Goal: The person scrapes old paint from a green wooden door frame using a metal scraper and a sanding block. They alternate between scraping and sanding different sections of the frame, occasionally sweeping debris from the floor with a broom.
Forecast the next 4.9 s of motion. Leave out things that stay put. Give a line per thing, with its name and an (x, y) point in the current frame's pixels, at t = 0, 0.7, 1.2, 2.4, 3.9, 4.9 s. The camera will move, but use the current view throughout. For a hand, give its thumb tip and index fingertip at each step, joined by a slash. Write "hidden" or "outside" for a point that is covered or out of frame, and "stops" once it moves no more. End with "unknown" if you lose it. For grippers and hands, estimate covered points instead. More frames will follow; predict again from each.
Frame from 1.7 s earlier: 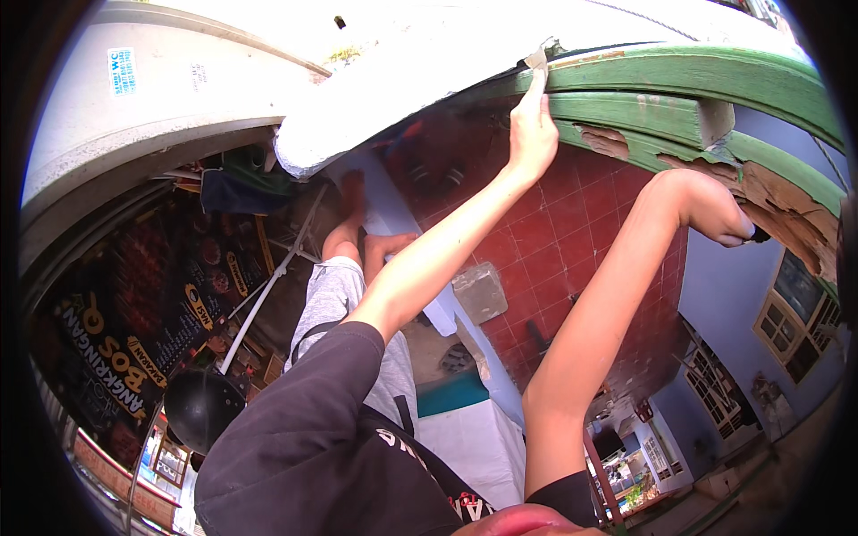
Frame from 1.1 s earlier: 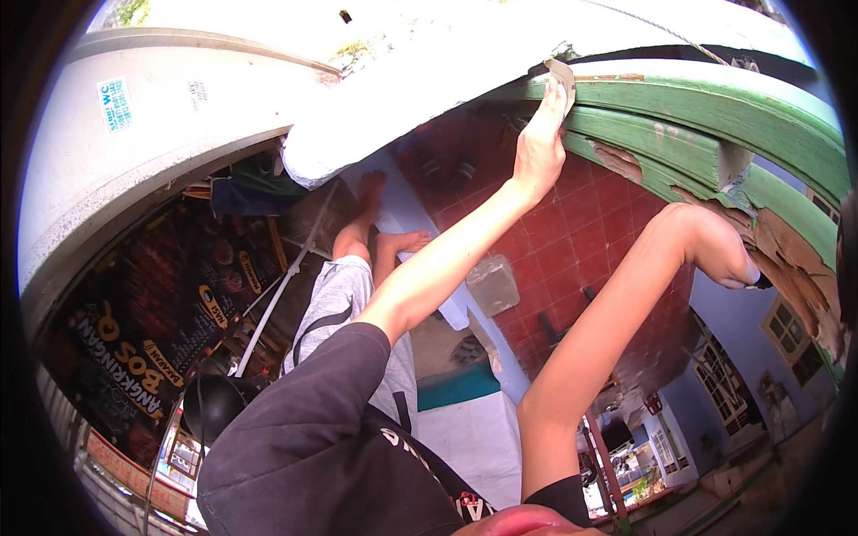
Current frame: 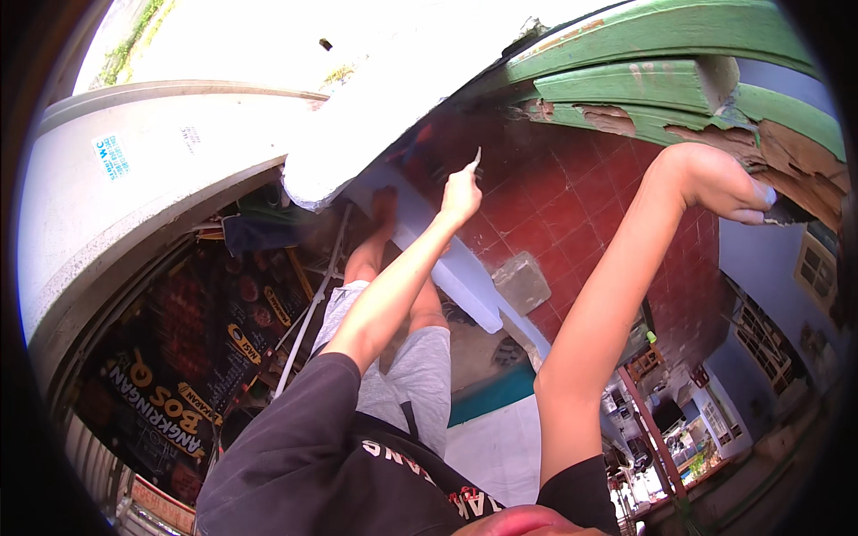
dark gray sandpaper sheet: (476, 159) (379, 172) (450, 190) (515, 161) (617, 90) (519, 66)
worn gray sandpaper piece: (787, 210) (551, 71) (509, 205) (557, 211) (518, 261) (699, 182)
left hand: (474, 182)/(481, 159) (376, 176)/(370, 167) (450, 194)/(454, 192) (525, 190)/(509, 141) (600, 112)/(646, 82) (511, 100)/(535, 52)
right hand: (772, 201)/(761, 180) (581, 105)/(574, 97) (527, 212)/(514, 201) (567, 234)/(555, 219) (528, 271)/(513, 273) (699, 173)/(688, 147)

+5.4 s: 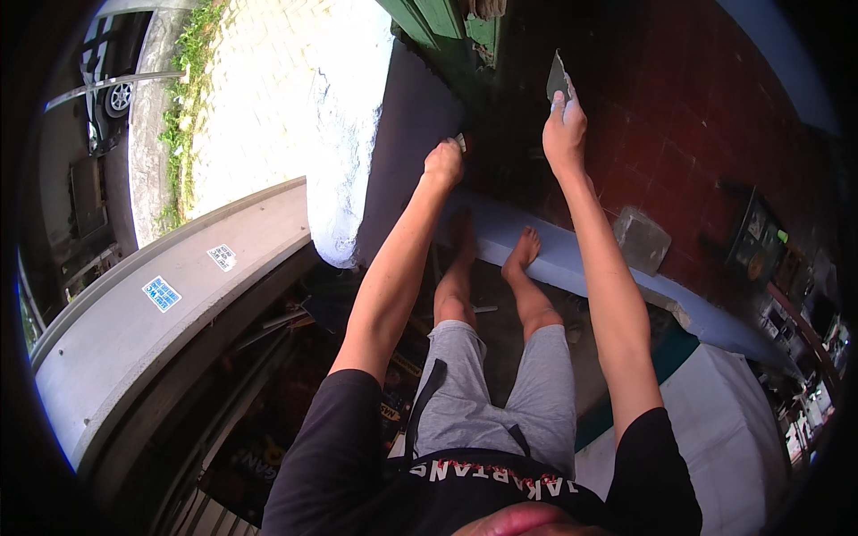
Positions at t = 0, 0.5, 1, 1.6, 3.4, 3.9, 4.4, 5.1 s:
dark gray sandpaper sheet: (460, 142) outside (451, 175) (330, 141) (301, 141) (287, 139) (293, 146) (282, 152)
worn gray sandpaper piece: (558, 80) (501, 89) outside (560, 25) (475, 70) (446, 26) (431, 10) (452, 38)
left hand: (452, 151)/(451, 122) outside (442, 203)/(446, 170) (338, 160)/(347, 176) (320, 158)/(301, 154) (307, 155)/(287, 151) (312, 163)/(290, 159) (310, 173)/(278, 167)
right hand: (558, 89)/(561, 71) (526, 110)/(516, 81) (529, 14)/outside (585, 45)/(565, 37) (465, 79)/(474, 60) (435, 39)/(453, 7) (422, 23)/outside (435, 55)/(447, 37)

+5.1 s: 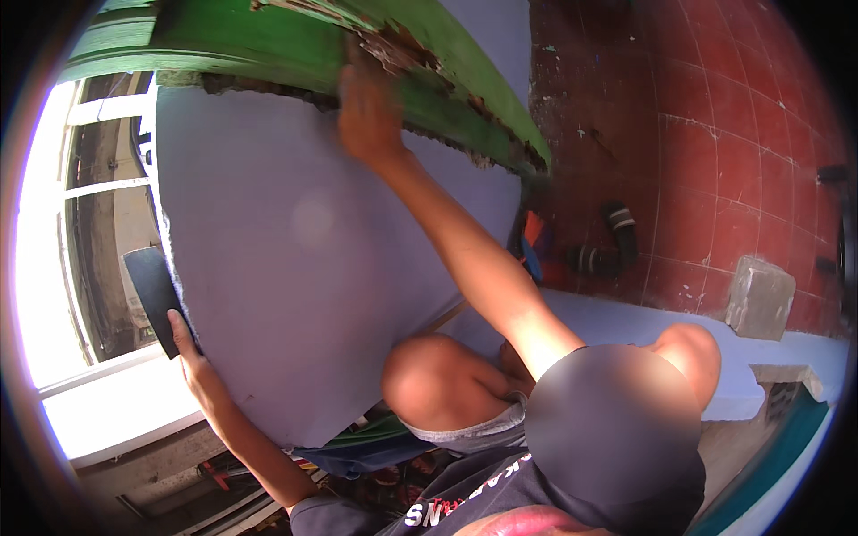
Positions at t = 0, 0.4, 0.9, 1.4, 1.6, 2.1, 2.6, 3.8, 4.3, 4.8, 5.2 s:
dark gray sandpaper sheet: (157, 297) (141, 286) (134, 303) (139, 304) (132, 307) (130, 303) (146, 290) (147, 283) (145, 284) (144, 316) (290, 266)
worn gray sandpaper piece: (354, 56) (473, 109) (384, 82) (451, 121) (412, 107) (486, 133) (494, 130) (374, 95) (471, 186) (426, 181) (398, 224)
left hand: (187, 324)/(171, 313) (181, 320)/(148, 301) (181, 338)/(143, 314) (182, 337)/(145, 318) (176, 347)/(141, 325) (173, 342)/(138, 320) (180, 325)/(143, 305) (165, 310)/(164, 294) (173, 315)/(159, 300) (164, 317)/(158, 304) (304, 307)/(332, 276)
right hand: (338, 94)/(346, 58) (459, 118)/(466, 98) (360, 108)/(367, 76) (440, 124)/(444, 110) (406, 112)/(401, 102) (476, 133)/(483, 120) (485, 136)/(489, 133) (362, 103)/(360, 110) (490, 190)/(481, 196) (464, 201)/(463, 203) (455, 254)/(411, 220)

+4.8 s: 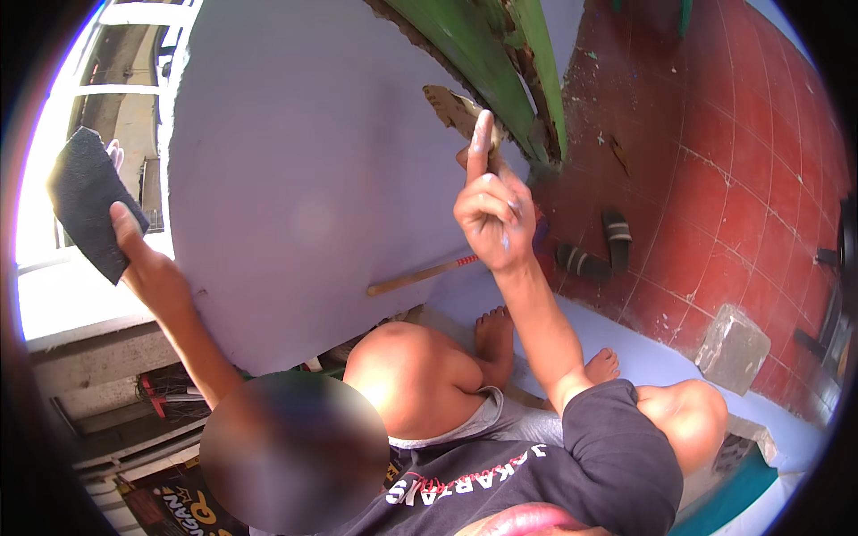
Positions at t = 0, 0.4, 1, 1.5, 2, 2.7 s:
dark gray sandpaper sheet: (94, 201) (280, 144) (329, 182) (337, 175) (197, 324) (149, 322)
worn gray sandpaper piece: (460, 114) (436, 129) (456, 175) (438, 187) (477, 103) (459, 76)
left hand: (113, 203)/(115, 192) (283, 201)/(330, 177) (392, 228)/(414, 247) (387, 205)/(398, 226) (206, 349)/(210, 294) (164, 323)/(163, 286)
right hand: (496, 148)/(497, 148) (496, 185)/(456, 126) (481, 232)/(411, 168) (467, 226)/(405, 186) (484, 139)/(465, 147) (439, 72)/(445, 73)

